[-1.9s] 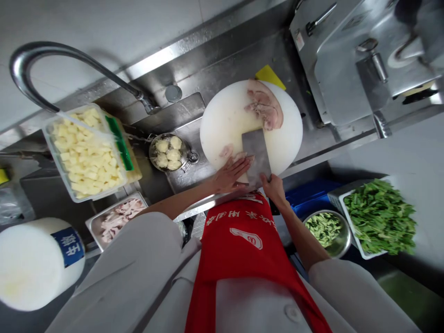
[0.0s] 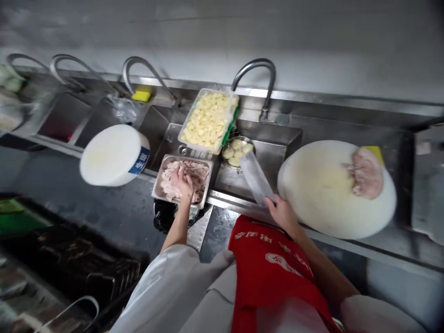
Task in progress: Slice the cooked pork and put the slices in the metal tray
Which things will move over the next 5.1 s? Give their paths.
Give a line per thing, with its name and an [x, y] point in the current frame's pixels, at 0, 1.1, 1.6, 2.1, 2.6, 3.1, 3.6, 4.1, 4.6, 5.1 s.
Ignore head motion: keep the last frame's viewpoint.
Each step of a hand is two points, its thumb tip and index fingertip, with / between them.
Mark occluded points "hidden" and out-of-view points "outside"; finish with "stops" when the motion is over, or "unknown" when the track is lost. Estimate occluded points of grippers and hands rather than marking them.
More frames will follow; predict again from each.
steel cleaver: [256, 179] [416, 253] [406, 237] [397, 228] [396, 229] [397, 229] [395, 228] [393, 226] [357, 212] [337, 211]
large cooked pork slab: [366, 173] [361, 175] [356, 178] [331, 170] [325, 174] [325, 174] [325, 174] [328, 172] [320, 184] [314, 184]
left hand: [189, 174]/[188, 168] [365, 171]/[377, 163] [355, 180]/[351, 173] [341, 181]/[341, 169] [346, 189]/[348, 183] [297, 186]/[293, 187] [223, 173]/[221, 170] [331, 190]/[326, 166] [336, 195]/[323, 190] [327, 200]/[314, 192]
right hand: [266, 199]/[269, 203] [421, 285]/[416, 294] [415, 266]/[402, 268] [409, 257]/[402, 261] [409, 257]/[401, 261] [408, 257]/[397, 258] unknown

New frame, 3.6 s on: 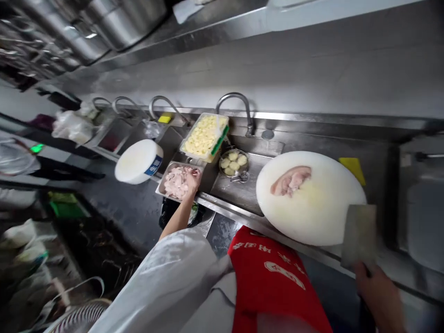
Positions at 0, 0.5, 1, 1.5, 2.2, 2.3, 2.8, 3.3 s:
steel cleaver: [358, 236] [353, 233] [309, 213] [290, 210] [288, 205] [290, 210] [280, 186] [273, 186]
large cooked pork slab: [291, 180] [293, 177] [280, 186] [272, 186] [276, 190] [278, 190] [280, 194] [274, 194]
left hand: [201, 174]/[200, 171] [291, 193]/[289, 172] [286, 194]/[281, 192] [275, 197]/[271, 192] [277, 203]/[273, 192] [277, 205]/[271, 192] [281, 209]/[274, 196] [272, 213]/[265, 197]

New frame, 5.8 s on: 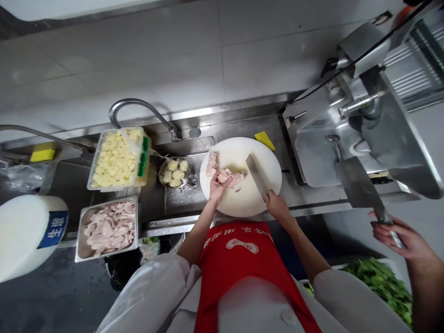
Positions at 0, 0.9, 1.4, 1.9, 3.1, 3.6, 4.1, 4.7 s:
steel cleaver: [257, 177] [257, 175] [259, 175] [256, 175] [260, 189] [255, 187] [248, 179] [244, 174]
left hand: [233, 178]/[226, 172] [240, 194]/[246, 193] [160, 208]/[159, 210] [156, 191]/[156, 191] [244, 186]/[250, 183] [243, 186]/[250, 184] [244, 186]/[247, 184] [242, 184]/[243, 182]
right hand: [266, 195]/[268, 197] [264, 194]/[267, 195] [266, 194]/[268, 196] [265, 194]/[268, 195] [280, 209]/[278, 206] [272, 205]/[274, 205] [262, 197]/[263, 198] [257, 190]/[258, 191]

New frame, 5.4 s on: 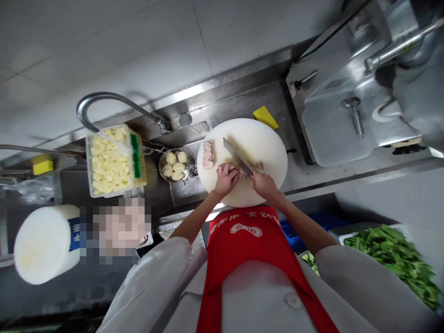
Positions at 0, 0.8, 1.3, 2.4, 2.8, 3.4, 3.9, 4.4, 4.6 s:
steel cleaver: [238, 157] [239, 175] [242, 179] [283, 168] [267, 188] [252, 181] [253, 181] [257, 187] [255, 183]
large cooked pork slab: [231, 171] [232, 180] [231, 180] [234, 182] [234, 182] [250, 163] stops
small pork piece: hidden hidden [236, 169] [241, 163] [219, 159] [219, 176] [218, 182] [226, 172] [226, 173]
left hand: [239, 175]/[240, 173] [233, 180]/[232, 175] [232, 179]/[231, 176] [240, 164]/[240, 162] [224, 159]/[220, 158] [220, 176]/[214, 174] [221, 186]/[218, 184] [262, 152]/[264, 147] [228, 166]/[232, 164]
right hand: [253, 177]/[254, 178] [256, 198]/[258, 198] [261, 199]/[262, 199] [293, 194]/[294, 196] [286, 210]/[286, 211] [267, 200]/[270, 202] stops

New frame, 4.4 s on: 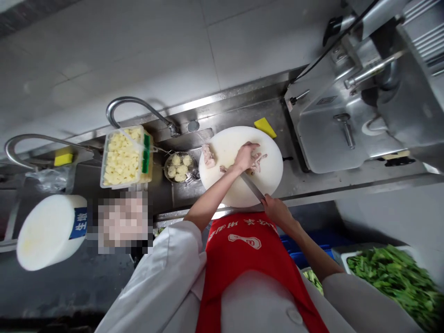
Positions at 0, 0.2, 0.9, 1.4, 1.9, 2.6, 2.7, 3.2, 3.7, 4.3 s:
steel cleaver: [253, 186] [251, 182] [246, 183] [241, 193] [237, 189] [227, 181] [229, 184] [230, 187] stops
small pork piece: [224, 169] [224, 170] [225, 187] [224, 187] [224, 187] [224, 187] [225, 187] stops
left hand: [258, 153]/[260, 148] [227, 164]/[230, 163] [224, 191]/[228, 184] [228, 188]/[230, 183] [228, 188]/[230, 185] [225, 189]/[228, 186] stops
right hand: [263, 200]/[265, 202] [264, 201]/[266, 202] [261, 201]/[264, 202] [267, 216]/[262, 214] [254, 206]/[256, 207] [243, 199]/[245, 199] [247, 203]/[248, 203] stops

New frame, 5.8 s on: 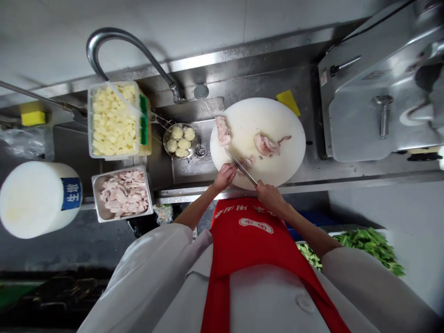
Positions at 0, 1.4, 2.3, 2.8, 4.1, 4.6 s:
steel cleaver: [241, 167] [238, 164] [286, 161] [300, 160] [146, 200] [273, 178]
large cooked pork slab: [267, 144] [267, 144] [263, 130] stops
small pork piece: [241, 166] [245, 163] [245, 163] [261, 161] [97, 207] hidden
left hand: [236, 172]/[239, 169] [236, 172]/[238, 171] [254, 135]/[256, 131] [270, 157]/[267, 142] [91, 201]/[98, 192] [203, 133]/[206, 131]
right hand: [257, 188]/[258, 188] [253, 184]/[255, 185] [301, 187]/[300, 186] [303, 179]/[309, 185] [171, 208]/[177, 209] [274, 203]/[276, 205]

